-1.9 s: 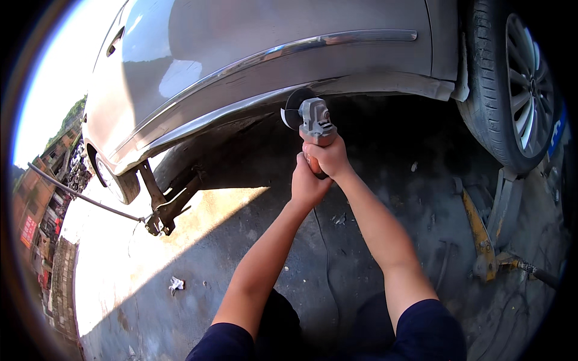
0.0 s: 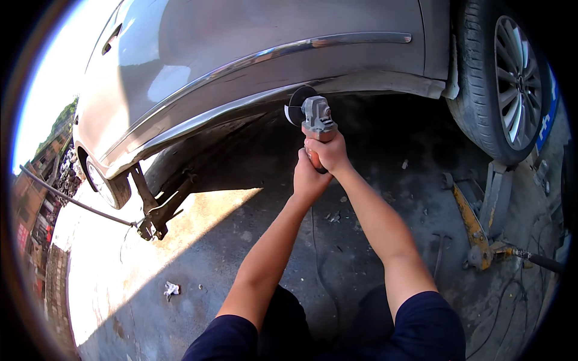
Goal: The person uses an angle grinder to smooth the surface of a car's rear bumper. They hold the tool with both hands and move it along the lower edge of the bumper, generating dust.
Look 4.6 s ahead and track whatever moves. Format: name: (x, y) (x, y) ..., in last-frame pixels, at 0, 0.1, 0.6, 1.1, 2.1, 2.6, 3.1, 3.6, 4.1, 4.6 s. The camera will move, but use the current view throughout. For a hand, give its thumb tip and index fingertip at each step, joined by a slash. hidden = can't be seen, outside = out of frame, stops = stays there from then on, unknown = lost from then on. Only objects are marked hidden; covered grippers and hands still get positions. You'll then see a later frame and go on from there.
orange and gray angle grinder: (319, 125) (315, 126) (312, 126) (320, 122) (314, 123) (310, 121) (306, 124) (319, 117) (310, 124) (303, 130)
left hand: (335, 166)/(311, 154) (332, 166)/(309, 154) (329, 165)/(307, 154) (327, 163)/(306, 150) (328, 164)/(305, 151) (328, 162)/(306, 152) (330, 162)/(307, 154) (337, 159)/(312, 150) (332, 165)/(309, 157) (308, 169)/(291, 155)
right hand: (306, 142)/(306, 129) (303, 143)/(303, 129) (301, 143)/(300, 130) (306, 139)/(303, 125) (298, 141)/(297, 126) (299, 141)/(299, 128) (298, 141)/(296, 127) (306, 136)/(303, 121) (301, 143)/(297, 130) (290, 147)/(289, 132)

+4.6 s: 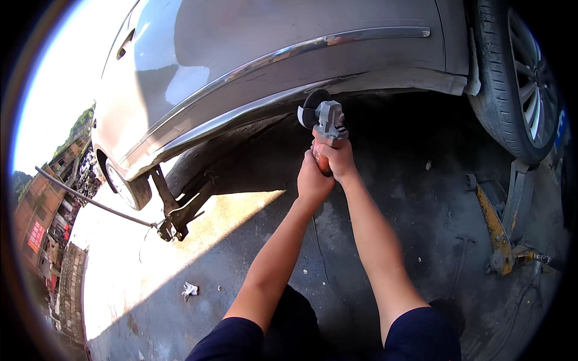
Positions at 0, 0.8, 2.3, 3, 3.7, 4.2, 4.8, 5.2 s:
orange and gray angle grinder: (330, 129) (325, 130) (311, 132) (335, 127) (349, 123) stops
left hand: (334, 169)/(317, 155) (338, 167)/(316, 157) (330, 167)/(308, 158) (340, 162)/(322, 152) (365, 159)/(343, 138) stops
right hand: (316, 147)/(315, 131) (313, 147)/(311, 133) (302, 151)/(304, 135) (325, 145)/(321, 133) (335, 137)/(348, 126) stops

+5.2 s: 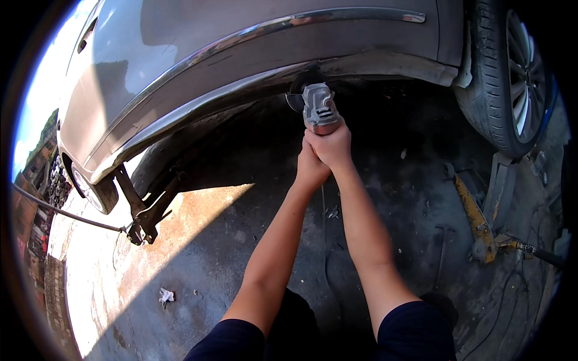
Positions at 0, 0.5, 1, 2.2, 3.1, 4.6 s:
left hand: (340, 153)/(315, 131) (338, 152)/(315, 133) (338, 153)/(315, 134) (338, 150)/(315, 133) (337, 153)/(315, 136) (325, 155)/(307, 143)

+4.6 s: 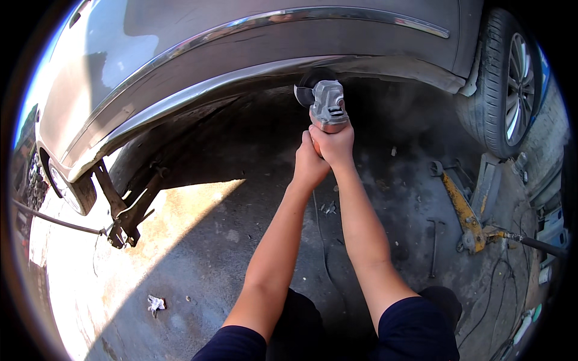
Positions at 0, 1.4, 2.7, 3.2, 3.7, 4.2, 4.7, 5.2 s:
left hand: (335, 149)/(316, 138) (339, 149)/(318, 134) (343, 149)/(321, 135) (344, 149)/(323, 134) (347, 150)/(323, 131) (347, 149)/(325, 134) (345, 148)/(323, 135) (340, 147)/(315, 131)

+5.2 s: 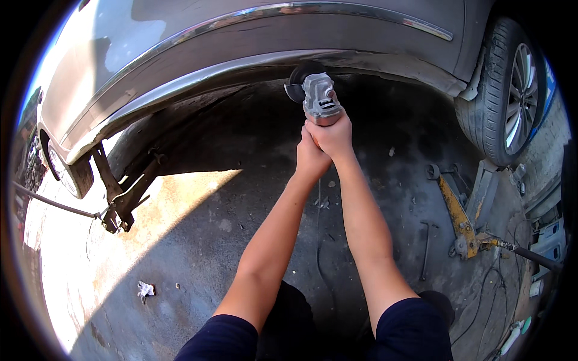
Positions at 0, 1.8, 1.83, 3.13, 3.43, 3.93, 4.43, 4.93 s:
orange and gray angle grinder: (322, 103) (316, 102) (316, 102) (315, 102) (315, 103) (310, 100) (314, 100) (317, 100)

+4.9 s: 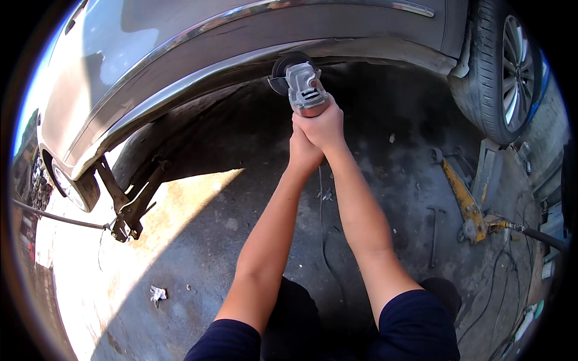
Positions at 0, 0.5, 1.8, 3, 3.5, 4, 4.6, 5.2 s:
orange and gray angle grinder: (307, 92) (301, 93) (300, 90) (301, 95) (316, 90) (295, 89) (313, 89) (319, 88)
left hand: (333, 132)/(306, 110) (337, 132)/(318, 110) (338, 133)/(324, 111) (339, 136)/(324, 115) (341, 138)/(323, 118) (341, 133)/(326, 112) (351, 137)/(331, 113) (342, 147)/(324, 126)
right hand: (294, 111)/(311, 100) (294, 113)/(310, 100) (290, 114)/(310, 98) (296, 118)/(313, 105) (303, 111)/(320, 103) (291, 115)/(311, 101) (306, 114)/(324, 102) (306, 106)/(324, 102)

